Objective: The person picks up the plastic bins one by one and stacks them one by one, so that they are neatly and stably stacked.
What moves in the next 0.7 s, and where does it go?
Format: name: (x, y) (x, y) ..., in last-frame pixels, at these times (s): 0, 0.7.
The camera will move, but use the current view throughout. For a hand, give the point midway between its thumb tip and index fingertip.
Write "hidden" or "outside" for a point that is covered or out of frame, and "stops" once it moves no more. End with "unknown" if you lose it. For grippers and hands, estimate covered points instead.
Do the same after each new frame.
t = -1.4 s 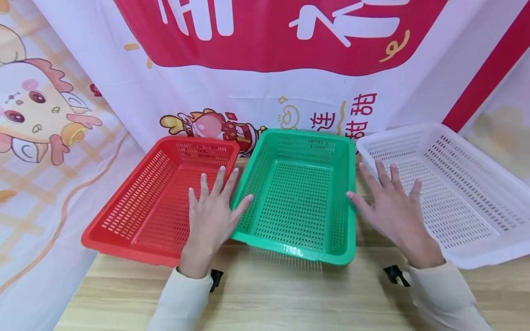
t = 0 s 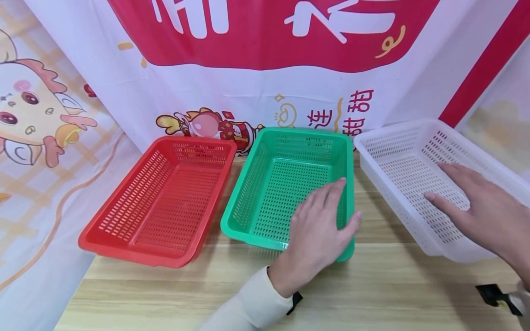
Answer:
left hand: (348, 194) (380, 189)
right hand: (428, 177) (457, 170)

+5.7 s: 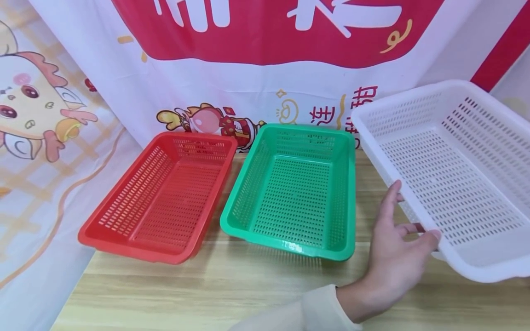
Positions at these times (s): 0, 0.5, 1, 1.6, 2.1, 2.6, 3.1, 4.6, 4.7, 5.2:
white perforated plastic bin: (454, 177) (430, 171) (403, 165) (358, 162) (323, 164) (321, 166) (323, 166) (314, 176) stops
left hand: (414, 205) (378, 195) (330, 182) (277, 172) (243, 166) (245, 167) (248, 167) (249, 178) stops

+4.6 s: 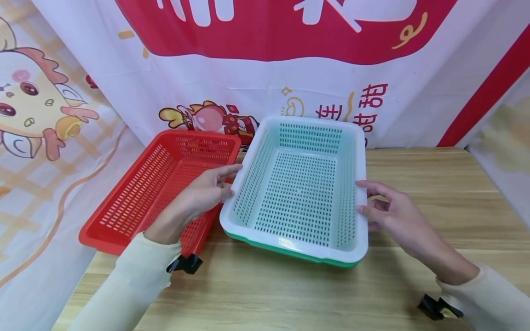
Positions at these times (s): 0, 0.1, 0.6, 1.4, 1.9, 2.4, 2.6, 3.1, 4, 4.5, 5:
white perforated plastic bin: (299, 187) (299, 187) (299, 188) (300, 189) (299, 189) (299, 190) (300, 190) (310, 189) (319, 187) stops
green perforated plastic bin: (292, 254) (292, 254) (292, 254) (292, 254) (292, 254) (292, 254) (291, 256) (307, 257) (316, 254) (314, 256) (310, 258)
left hand: (238, 178) (237, 179) (237, 180) (235, 181) (236, 183) (237, 184) (237, 185) (249, 189) (256, 190) stops
right hand: (350, 192) (350, 193) (351, 193) (352, 195) (351, 196) (350, 194) (351, 194) (362, 188) (372, 182) stops

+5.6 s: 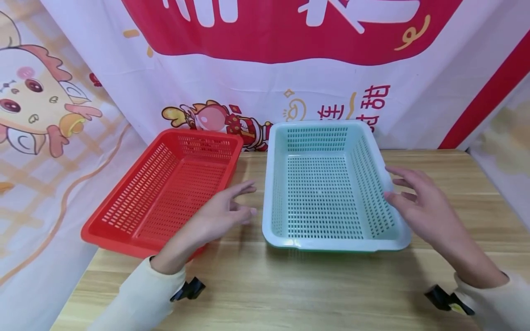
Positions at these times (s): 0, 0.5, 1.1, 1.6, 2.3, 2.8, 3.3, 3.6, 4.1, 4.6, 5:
left hand: (253, 194) (238, 193) (214, 192) (187, 186) (146, 180) (128, 175) (117, 174) (116, 180) (118, 184) stops
right hand: (379, 177) (352, 180) (311, 180) (270, 181) (227, 185) (220, 188) (216, 193) (212, 194) stops

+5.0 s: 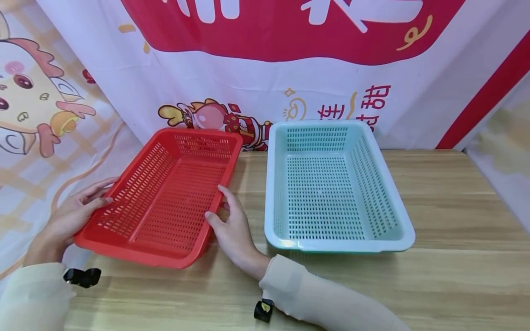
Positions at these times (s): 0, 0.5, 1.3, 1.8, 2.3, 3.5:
red perforated plastic bin: (167, 196) (164, 197) (164, 191) (172, 181) (195, 172) hidden
left hand: (112, 187) (107, 186) (97, 181) (102, 170) (119, 161) unknown
right hand: (208, 196) (208, 196) (213, 188) (229, 172) (254, 158) unknown

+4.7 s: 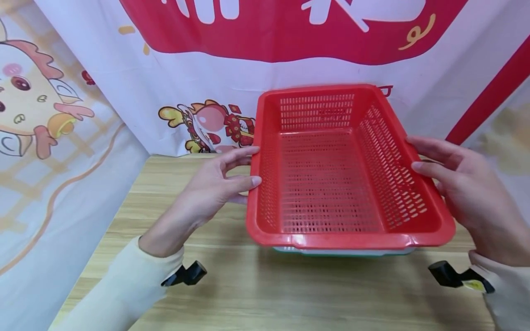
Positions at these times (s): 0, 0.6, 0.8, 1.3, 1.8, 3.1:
red perforated plastic bin: (338, 171) (339, 176) (338, 179) (335, 182) (335, 186) hidden
left hand: (258, 164) (267, 170) (268, 173) (269, 177) (271, 179) unknown
right hand: (401, 148) (396, 157) (394, 161) (389, 166) (387, 171) unknown

